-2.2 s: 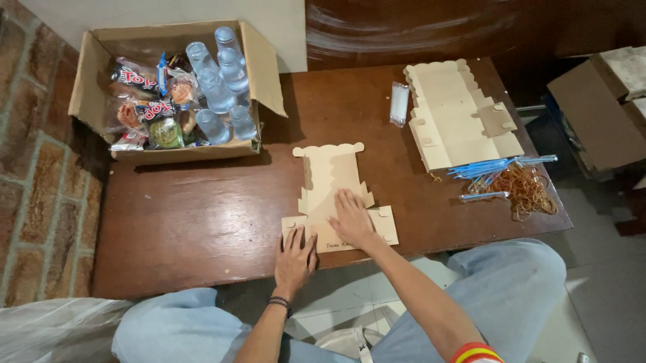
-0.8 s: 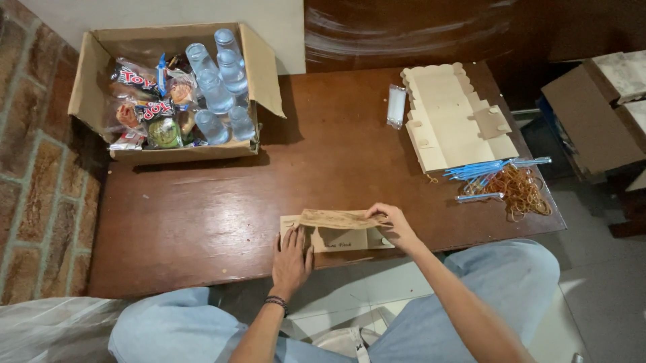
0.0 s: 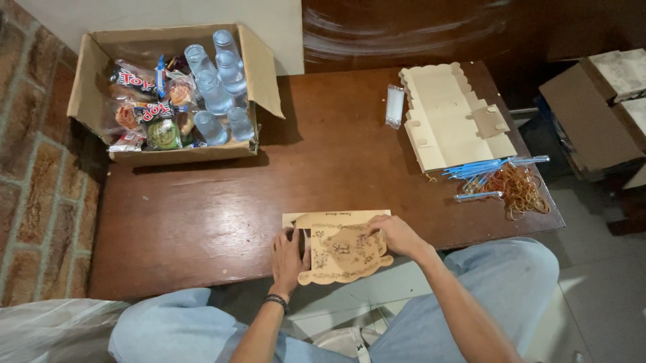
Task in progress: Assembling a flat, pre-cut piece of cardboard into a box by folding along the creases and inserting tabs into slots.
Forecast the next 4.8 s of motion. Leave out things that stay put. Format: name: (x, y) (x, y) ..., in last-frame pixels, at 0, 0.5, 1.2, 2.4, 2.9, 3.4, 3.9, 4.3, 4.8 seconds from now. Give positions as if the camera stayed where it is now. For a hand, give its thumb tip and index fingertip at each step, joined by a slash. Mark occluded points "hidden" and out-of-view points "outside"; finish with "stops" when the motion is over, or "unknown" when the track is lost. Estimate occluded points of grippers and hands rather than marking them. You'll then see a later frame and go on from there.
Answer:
tan scalloped cardboard box blank: (341, 243) (337, 245) (337, 247) (337, 246) (336, 246) (333, 245) stops
left hand: (310, 244)/(299, 227) (309, 246)/(303, 234) (309, 251)/(302, 238) (303, 247)/(302, 236) (299, 245)/(293, 225) (299, 245)/(291, 225) (299, 241)/(292, 230) (299, 245)/(295, 227) (302, 240)/(286, 223)
right hand: (385, 231)/(371, 238) (369, 231)/(362, 220) (341, 233)/(351, 216) (342, 229)/(352, 213) (341, 228)/(352, 211) (333, 230)/(334, 212) (317, 228)/(322, 212) stops

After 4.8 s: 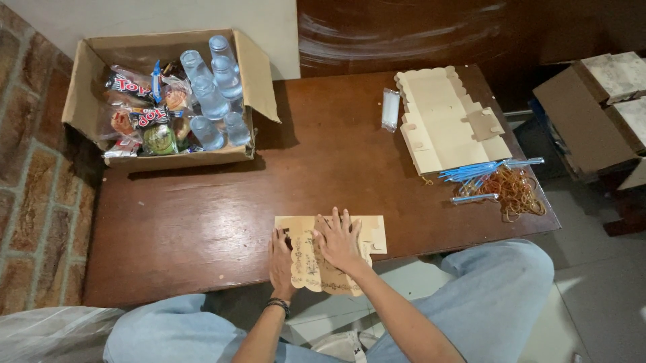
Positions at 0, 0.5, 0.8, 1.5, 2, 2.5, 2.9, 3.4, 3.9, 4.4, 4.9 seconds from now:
tan scalloped cardboard box blank: (329, 251) (329, 253) (329, 253) (328, 255) (328, 259) (328, 260) (326, 260) (327, 256) (327, 236) (326, 221) (325, 224)
left hand: (302, 246)/(285, 228) (298, 250)/(295, 232) (298, 249)/(294, 230) (292, 248)/(290, 229) (295, 247)/(288, 230) (290, 247)/(284, 229) (290, 249)/(282, 232) (297, 247)/(282, 231) (321, 250)/(294, 233) (315, 248)/(293, 231) (316, 249)/(296, 230)
right hand: (316, 232)/(319, 218) (316, 235)/(316, 219) (310, 234)/(313, 218) (325, 235)/(329, 222) (335, 240)/(338, 226) (350, 244)/(355, 227) (348, 254)/(353, 227) (339, 300)/(318, 260) (351, 233)/(339, 220) (334, 232)/(330, 214) (334, 224)/(330, 208)

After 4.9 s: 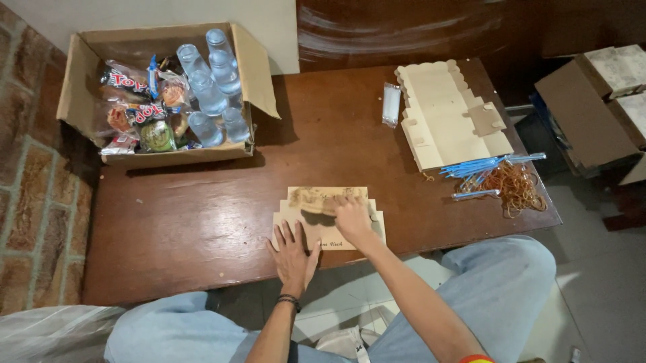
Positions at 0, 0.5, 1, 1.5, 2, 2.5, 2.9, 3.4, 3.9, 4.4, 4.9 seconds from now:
left hand: (318, 242)/(298, 223) (317, 242)/(305, 233) (310, 235)/(297, 222) (315, 234)/(301, 228) (312, 237)/(305, 224) (312, 239)/(305, 224) (312, 238)/(304, 226) (313, 237)/(304, 230) (312, 237)/(302, 231) (305, 232)/(299, 220) (311, 241)/(294, 193)
right hand: (336, 217)/(332, 201) (324, 231)/(327, 210) (329, 232)/(330, 213) (319, 220)/(320, 201) (297, 212)/(301, 193) (297, 208)/(302, 190) (302, 208)/(310, 189) (323, 204)/(331, 188) (348, 204)/(352, 189) (368, 251)/(366, 235) (372, 255)/(372, 236)

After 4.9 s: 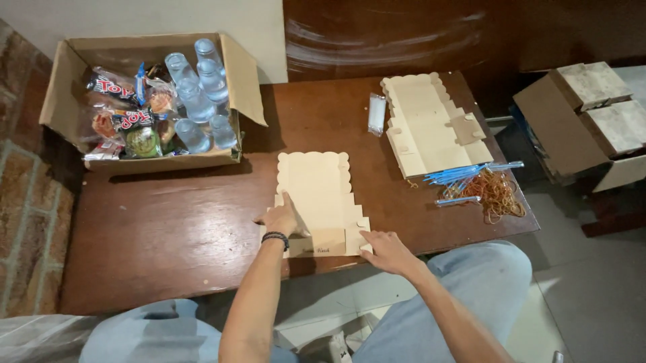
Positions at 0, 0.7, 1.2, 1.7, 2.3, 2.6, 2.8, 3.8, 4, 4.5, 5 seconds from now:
tan scalloped cardboard box blank: (316, 208) (314, 208) (316, 213) (315, 210) (314, 211) (314, 210) (313, 210) (308, 209) (303, 207) (300, 208) (296, 207)
left hand: (301, 238)/(285, 192) (316, 277)/(305, 249) (295, 266)/(302, 235) (291, 260)/(302, 247) (305, 252)/(297, 242) (288, 246)/(271, 223) (313, 260)/(311, 233) (314, 258)/(310, 242) (314, 255)/(309, 243) (328, 259)/(319, 248) (331, 252)/(325, 250)
right hand: (360, 251)/(360, 234) (351, 235)/(352, 223) (331, 247)/(336, 230) (338, 254)/(340, 250) (343, 250)/(345, 249) (343, 249)/(341, 240) (341, 248)/(340, 240) (350, 241)/(366, 227) (351, 238)/(353, 232) (335, 248)/(344, 255) (332, 248)/(332, 252)

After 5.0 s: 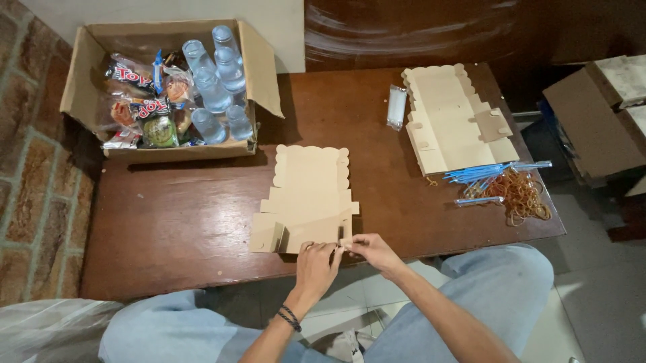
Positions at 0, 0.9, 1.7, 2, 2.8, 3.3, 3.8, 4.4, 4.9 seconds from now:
left hand: (343, 250)/(337, 247) (342, 252)/(338, 249) (340, 250)/(338, 249) (339, 250)/(338, 249) (334, 250)/(334, 253) (333, 250)/(333, 251) (339, 253)/(336, 248) (347, 260)/(341, 236) (344, 272)/(343, 242)

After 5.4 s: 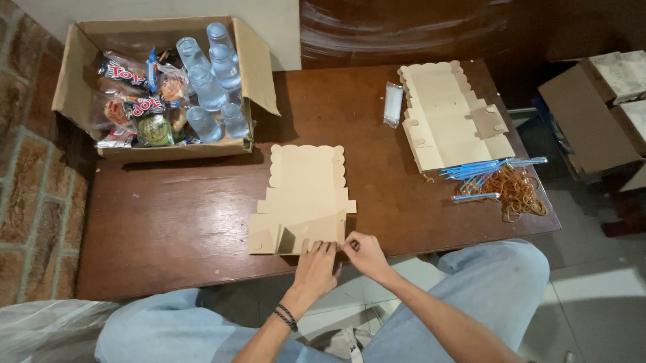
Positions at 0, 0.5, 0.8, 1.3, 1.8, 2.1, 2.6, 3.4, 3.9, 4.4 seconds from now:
tan scalloped cardboard box blank: (306, 203) (319, 196) (318, 196) (333, 202) (343, 201) (346, 201) stops
left hand: (331, 269)/(334, 246) (312, 252)/(315, 237) (320, 247)/(307, 227) (337, 259)/(332, 229) (316, 233)/(287, 228) (306, 236)/(309, 239) (319, 245)/(317, 241) stops
right hand: (343, 244)/(345, 249) (359, 236)/(361, 238) (343, 242)/(341, 227) (341, 258)/(338, 253) (337, 249)/(331, 243) (336, 251)/(330, 245) (334, 255)/(329, 247) (333, 259)/(329, 245) stops

